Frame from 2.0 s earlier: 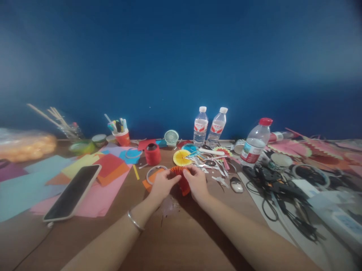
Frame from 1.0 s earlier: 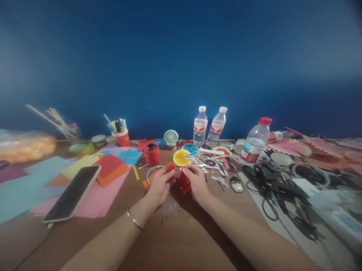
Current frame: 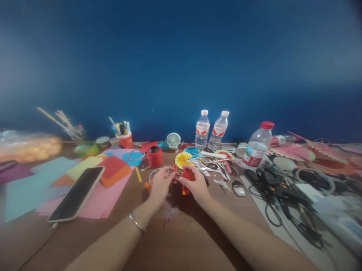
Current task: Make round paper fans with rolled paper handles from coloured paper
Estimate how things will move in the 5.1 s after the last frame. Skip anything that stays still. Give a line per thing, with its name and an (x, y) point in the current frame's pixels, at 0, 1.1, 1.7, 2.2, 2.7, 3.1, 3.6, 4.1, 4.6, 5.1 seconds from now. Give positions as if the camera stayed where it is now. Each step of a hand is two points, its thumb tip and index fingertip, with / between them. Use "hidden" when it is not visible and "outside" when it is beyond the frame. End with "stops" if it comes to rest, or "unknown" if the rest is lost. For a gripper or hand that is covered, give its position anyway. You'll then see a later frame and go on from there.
red-orange pleated paper fan: (186, 177) (179, 175) (179, 175) (177, 172) (181, 168) (179, 172) stops
left hand: (176, 172)/(175, 170) (177, 173)/(173, 167) (177, 174)/(173, 167) (175, 172)/(171, 166) (173, 170)/(174, 169) (175, 176)/(178, 172) (178, 175)/(177, 172) (178, 177)/(178, 174) (181, 180)/(179, 176) (178, 180)/(180, 178)
right hand: (180, 179)/(183, 168) (181, 180)/(180, 175) (178, 181)/(180, 174) (183, 176)/(181, 173) (190, 169)/(189, 170) (185, 172)/(183, 174) (185, 173)/(185, 175) (187, 175)/(186, 175) (187, 177)/(184, 178) (186, 179)/(184, 178)

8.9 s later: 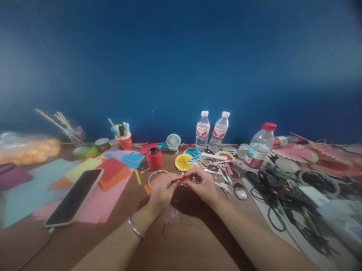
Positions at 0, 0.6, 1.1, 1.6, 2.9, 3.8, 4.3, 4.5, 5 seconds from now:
red-orange pleated paper fan: (183, 179) (183, 180) (184, 178) (179, 177) (177, 169) stops
left hand: (178, 181)/(183, 178) (178, 181)/(183, 178) (177, 179)/(182, 175) (179, 180)/(178, 175) (170, 170)/(168, 169) (180, 180)/(178, 172) (178, 177)/(175, 172) stops
right hand: (185, 182)/(186, 177) (184, 182)/(185, 177) (181, 188)/(184, 168) (182, 179)/(182, 174) (183, 178)/(183, 172) (186, 175)/(187, 172) (186, 174)/(183, 173) (184, 175)/(182, 174) (183, 179)/(181, 178)

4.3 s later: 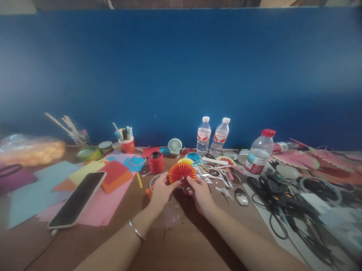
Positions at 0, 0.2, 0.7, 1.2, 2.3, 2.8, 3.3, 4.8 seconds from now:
right hand: (188, 177)/(185, 177) (186, 179)/(184, 178) (185, 182)/(183, 182) (188, 181)/(186, 180) (185, 185)/(186, 175) stops

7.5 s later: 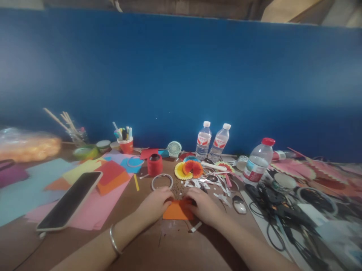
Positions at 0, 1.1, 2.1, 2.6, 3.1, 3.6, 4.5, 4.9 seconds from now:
small orange paper sheet: (178, 210) (176, 200) (178, 200) (176, 200) (178, 201) (176, 202) (175, 203) (178, 204)
left hand: (171, 201)/(175, 203) (166, 204)/(168, 208) (174, 205)/(173, 209) (171, 199)/(173, 202) (166, 203)/(168, 207) (166, 207)/(167, 209) (170, 201)/(171, 204) (166, 206)/(169, 212)

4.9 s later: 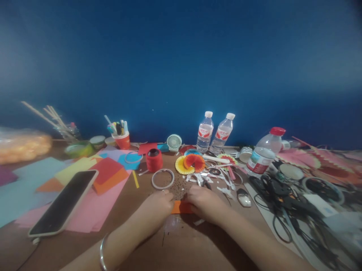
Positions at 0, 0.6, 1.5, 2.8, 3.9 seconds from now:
left hand: (168, 204)/(171, 209) (176, 201)/(172, 204) (169, 211)/(174, 212) (168, 209)/(173, 212) (169, 204)/(173, 205)
right hand: (190, 204)/(183, 204) (190, 200)/(191, 203) (191, 210)/(184, 208) unknown

